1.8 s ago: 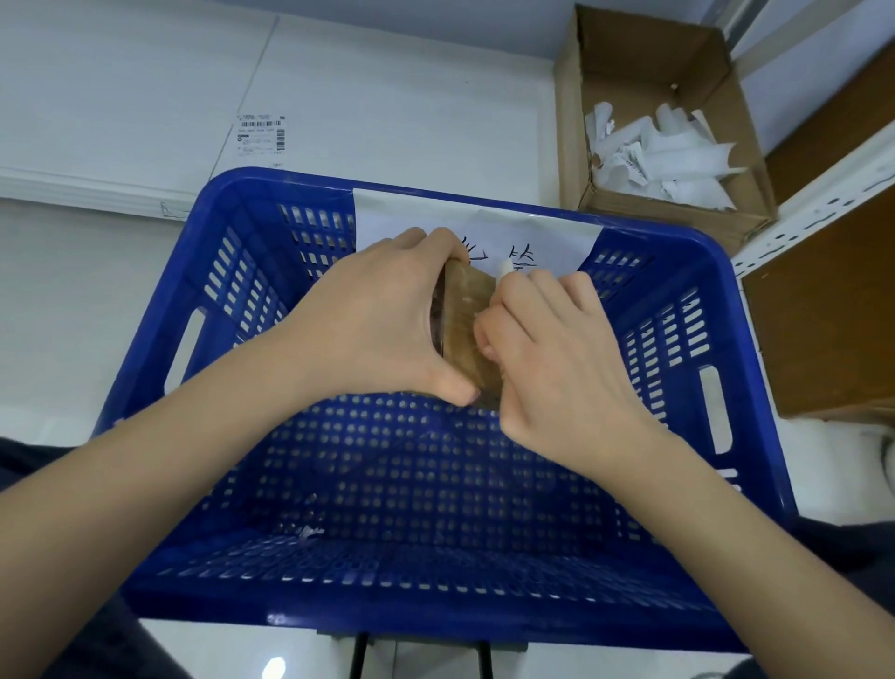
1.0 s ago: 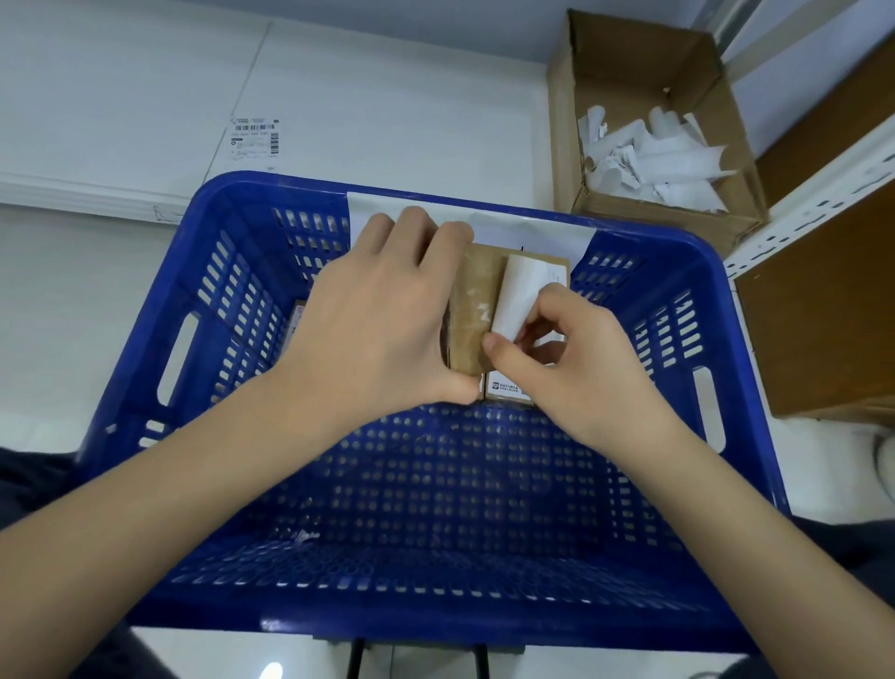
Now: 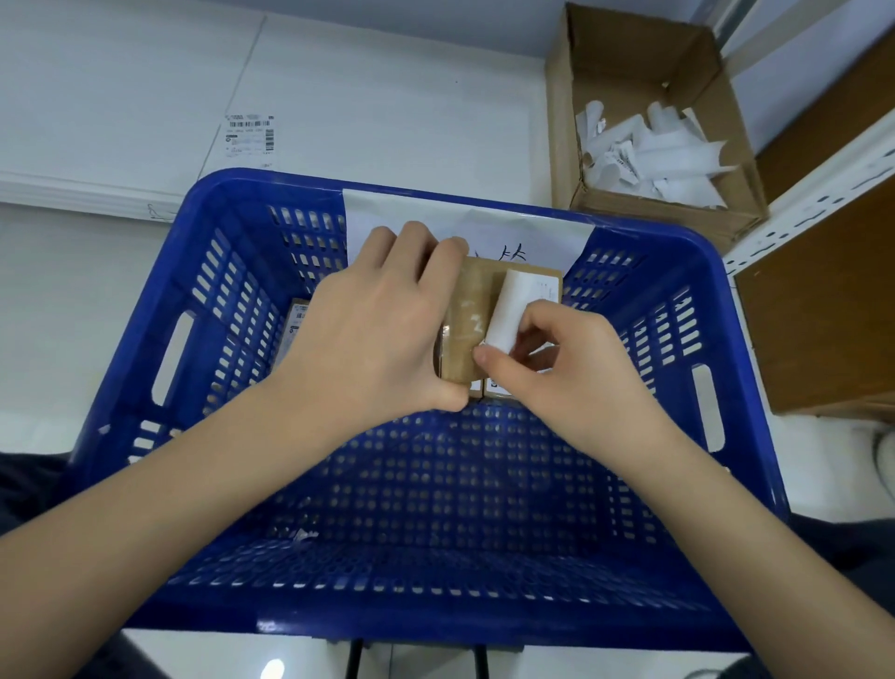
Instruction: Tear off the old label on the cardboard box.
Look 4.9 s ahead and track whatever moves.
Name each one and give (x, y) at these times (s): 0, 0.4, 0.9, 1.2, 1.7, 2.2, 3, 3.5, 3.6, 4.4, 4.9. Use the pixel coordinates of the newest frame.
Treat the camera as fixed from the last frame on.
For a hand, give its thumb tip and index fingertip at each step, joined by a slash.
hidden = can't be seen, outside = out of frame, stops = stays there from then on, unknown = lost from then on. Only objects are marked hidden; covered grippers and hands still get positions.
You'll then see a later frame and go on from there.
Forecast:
small brown cardboard box: (489, 319) (486, 328) (496, 313) (494, 310) (490, 322) (490, 316) (493, 339) (480, 324) (485, 323) (494, 309) (510, 320)
wrinkled white old label: (517, 301) (508, 308) (532, 301) (525, 291) (515, 307) (525, 307) (518, 326) (509, 308) (517, 310) (528, 296) (544, 322)
left hand: (445, 400)/(435, 279) (431, 391)/(436, 285) (452, 390)/(439, 264) (457, 380)/(435, 265) (431, 407)/(435, 283) (453, 391)/(436, 260) (431, 414)/(440, 297) (451, 394)/(434, 277) (458, 391)/(439, 273) (451, 395)/(437, 259) (465, 392)/(466, 252)
right hand: (474, 346)/(500, 359) (477, 353)/(507, 378) (503, 336)/(515, 357) (471, 338)/(504, 347) (484, 346)/(514, 368) (521, 338)/(536, 354) (499, 337)/(515, 337) (500, 322)/(499, 326) (524, 304)/(521, 312) (546, 282)/(551, 221) (546, 274)/(534, 271)

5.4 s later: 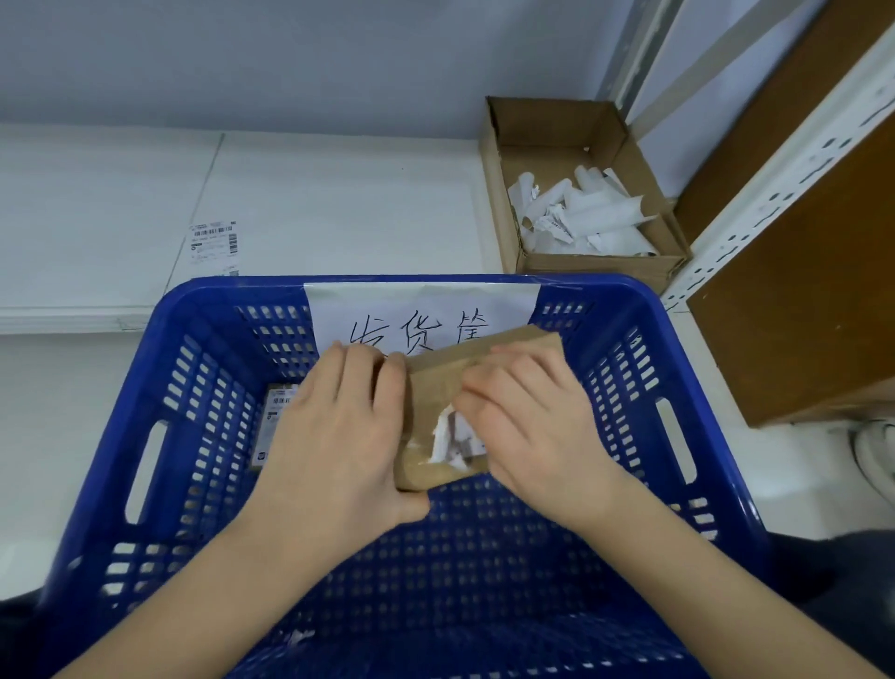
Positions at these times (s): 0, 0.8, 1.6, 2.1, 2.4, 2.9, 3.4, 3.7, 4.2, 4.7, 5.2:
small brown cardboard box: (456, 402) (452, 393) (452, 380) (451, 387) (450, 385) (453, 372) (452, 367) (447, 351) (450, 339) (451, 355) (462, 380)
wrinkled white old label: (459, 434) (470, 414) (462, 395) (455, 394) (448, 391) (454, 376) (444, 380) (446, 365) (445, 371) (441, 380) (464, 376)
left hand: (403, 509)/(379, 369) (401, 496)/(407, 357) (386, 495)/(382, 350) (400, 546)/(382, 383) (409, 553)/(383, 388) (390, 500)/(384, 357) (386, 501)/(382, 350) (396, 436)/(372, 313) (393, 453)/(364, 314) (379, 494)/(360, 355) (410, 530)/(383, 382)
right hand: (480, 376)/(465, 393) (493, 354)/(483, 356) (517, 338)/(512, 324) (524, 364)/(514, 367) (501, 392)/(497, 400) (490, 355)/(490, 339) (496, 368)/(498, 364) (496, 364)/(518, 296) (522, 355)/(517, 356) (481, 384)/(488, 405) (501, 362)/(511, 348)

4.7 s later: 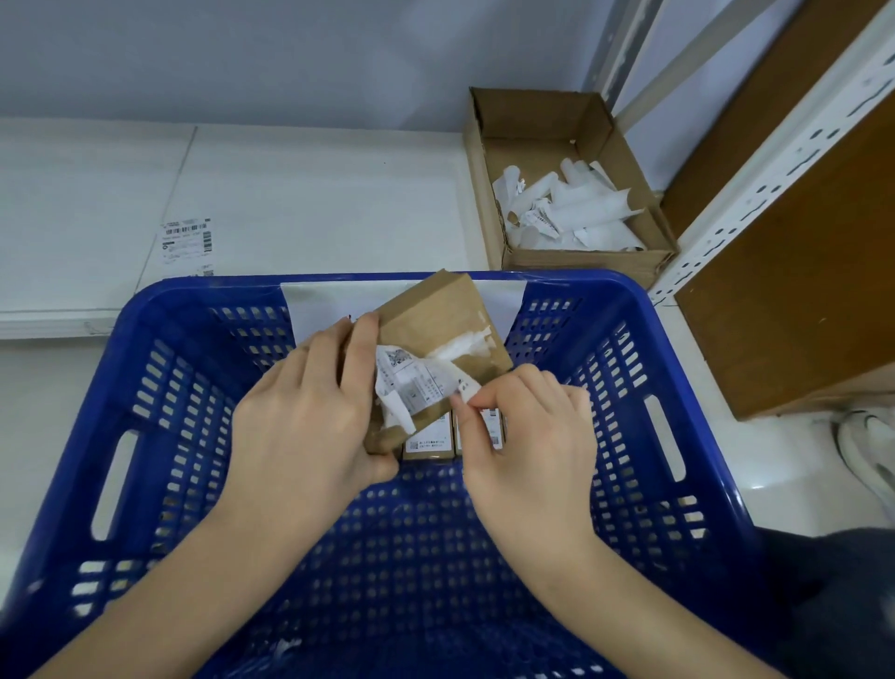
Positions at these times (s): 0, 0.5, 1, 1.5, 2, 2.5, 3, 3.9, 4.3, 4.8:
small brown cardboard box: (434, 357) (445, 384) (437, 388) (435, 386) (429, 379) (433, 380) (436, 365) (428, 397) (428, 378) (430, 373)
wrinkled white old label: (421, 385) (446, 380) (440, 390) (442, 393) (467, 376) (493, 317) (430, 370) (638, 232) (455, 336) (443, 367)
left hand: (359, 504)/(337, 359) (392, 543)/(363, 387) (391, 555)/(364, 405) (394, 549)/(365, 398) (396, 506)/(362, 379) (399, 491)/(366, 344) (414, 513)/(363, 327) (409, 529)/(385, 365) (408, 502)/(418, 339) (399, 494)/(415, 382)
right hand: (463, 389)/(471, 410) (484, 364)/(494, 350) (469, 394)/(492, 415) (467, 399)/(512, 425) (493, 367)/(516, 396) (510, 318)/(530, 330) (487, 387)/(451, 401) (655, 249)/(683, 191) (452, 428)/(433, 357) (529, 314)/(525, 288)

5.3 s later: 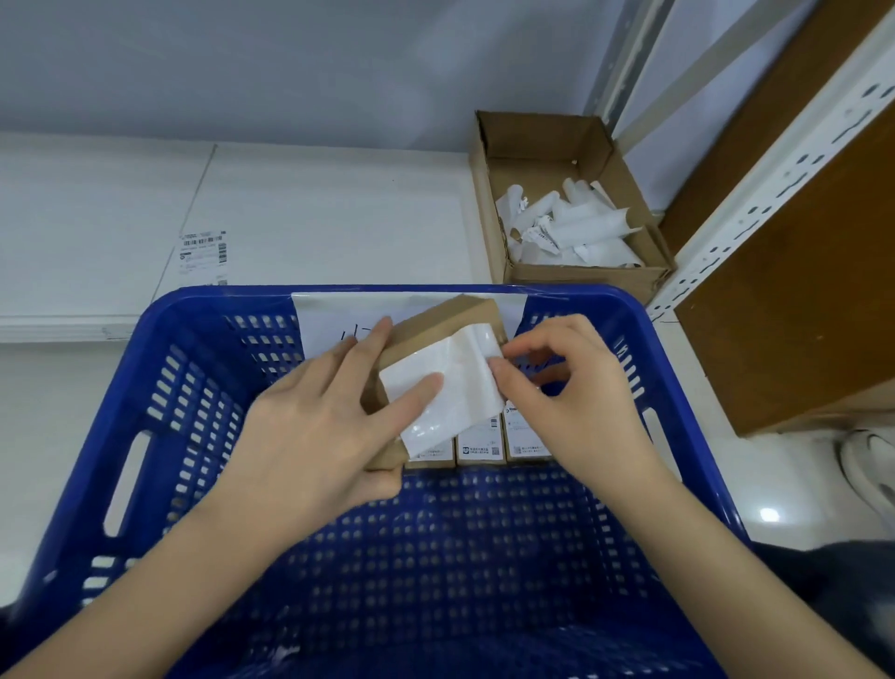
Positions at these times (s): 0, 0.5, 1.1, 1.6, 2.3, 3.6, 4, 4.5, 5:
small brown cardboard box: (434, 378) (437, 384) (417, 374) (422, 379) (431, 398) (435, 399) (433, 407) (437, 400) (447, 403)
wrinkled white old label: (445, 386) (451, 400) (465, 369) (466, 379) (451, 407) (462, 401) (453, 415) (459, 407) (467, 407)
left hand: (382, 481)/(417, 373) (375, 478)/(422, 383) (383, 476)/(424, 368) (387, 460)/(426, 374) (399, 506)/(431, 400) (416, 501)/(442, 399) (409, 502)/(435, 412) (406, 499)/(434, 412) (414, 501)/(448, 402)
right hand: (489, 357)/(494, 348) (490, 376)/(500, 365) (533, 328)/(526, 303) (541, 334)/(529, 310) (510, 350)/(500, 354) (524, 356)/(512, 342) (495, 369)/(476, 357) (493, 370)/(497, 381) (504, 362)/(512, 371)

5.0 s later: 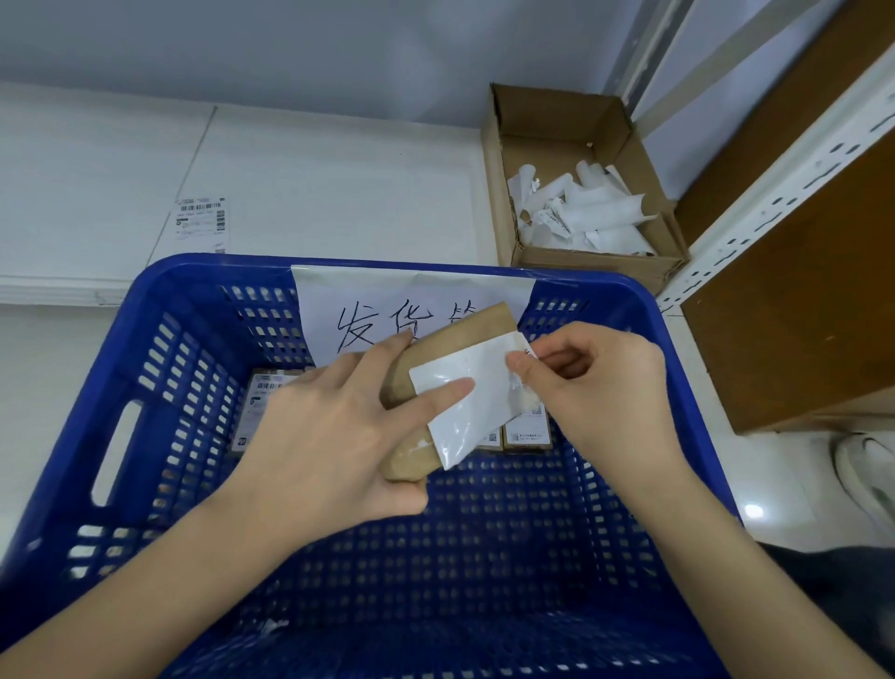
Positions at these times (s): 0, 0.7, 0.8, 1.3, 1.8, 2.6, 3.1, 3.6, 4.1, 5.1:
wrinkled white old label: (471, 392) (455, 399) (456, 402) (469, 385) (485, 365) (476, 368) (470, 380) (468, 378) (449, 363) (459, 345)
left hand: (412, 485)/(451, 385) (395, 499)/(430, 402) (392, 498)/(431, 400) (403, 484)/(454, 359) (397, 495)/(434, 385) (394, 486)/(431, 380) (387, 499)/(422, 401) (396, 501)/(429, 404) (417, 487)/(442, 383) (407, 485)/(436, 373)
right hand: (512, 347)/(520, 357) (483, 378)/(498, 352) (476, 388)/(495, 366) (493, 360)/(497, 356) (529, 346)/(520, 330) (495, 355)/(500, 350) (476, 379)/(481, 363) (476, 370)/(483, 371) (485, 367)/(480, 377) (475, 358)/(481, 354)

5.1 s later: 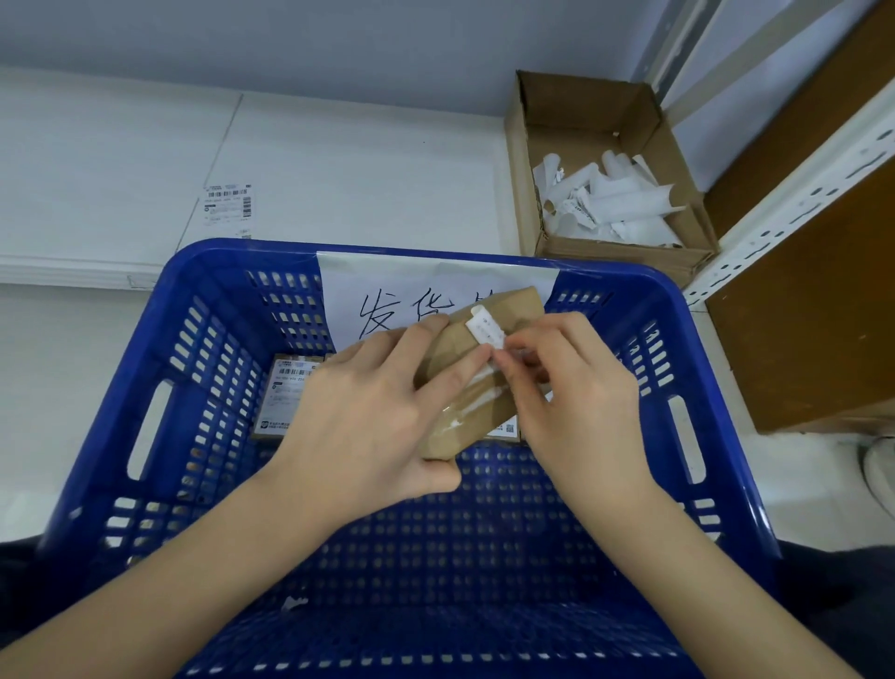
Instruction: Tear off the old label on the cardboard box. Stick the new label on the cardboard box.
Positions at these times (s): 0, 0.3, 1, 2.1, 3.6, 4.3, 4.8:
small brown cardboard box: (475, 372) (477, 378) (507, 256) (455, 249) (324, 180) (407, 171) (510, 363)
wrinkled white old label: (487, 330) (489, 339) (627, 182) hidden hidden hidden hidden
flat new shipping label with barcodes: (228, 211) (228, 211) (228, 211) (228, 211) (227, 212) (241, 93) (395, 292)
left hand: (432, 467)/(462, 359) (428, 468)/(447, 360) (474, 325)/(482, 242) (408, 309)/(447, 212) (233, 236)/(202, 224) (264, 146)/(255, 140) (422, 350)/(430, 327)
right hand: (503, 344)/(509, 341) (506, 356)/(505, 330) (617, 181)/(618, 164) (483, 305)/(458, 158) (308, 208)/(340, 163) (384, 204)/(429, 135) (458, 426)/(532, 306)

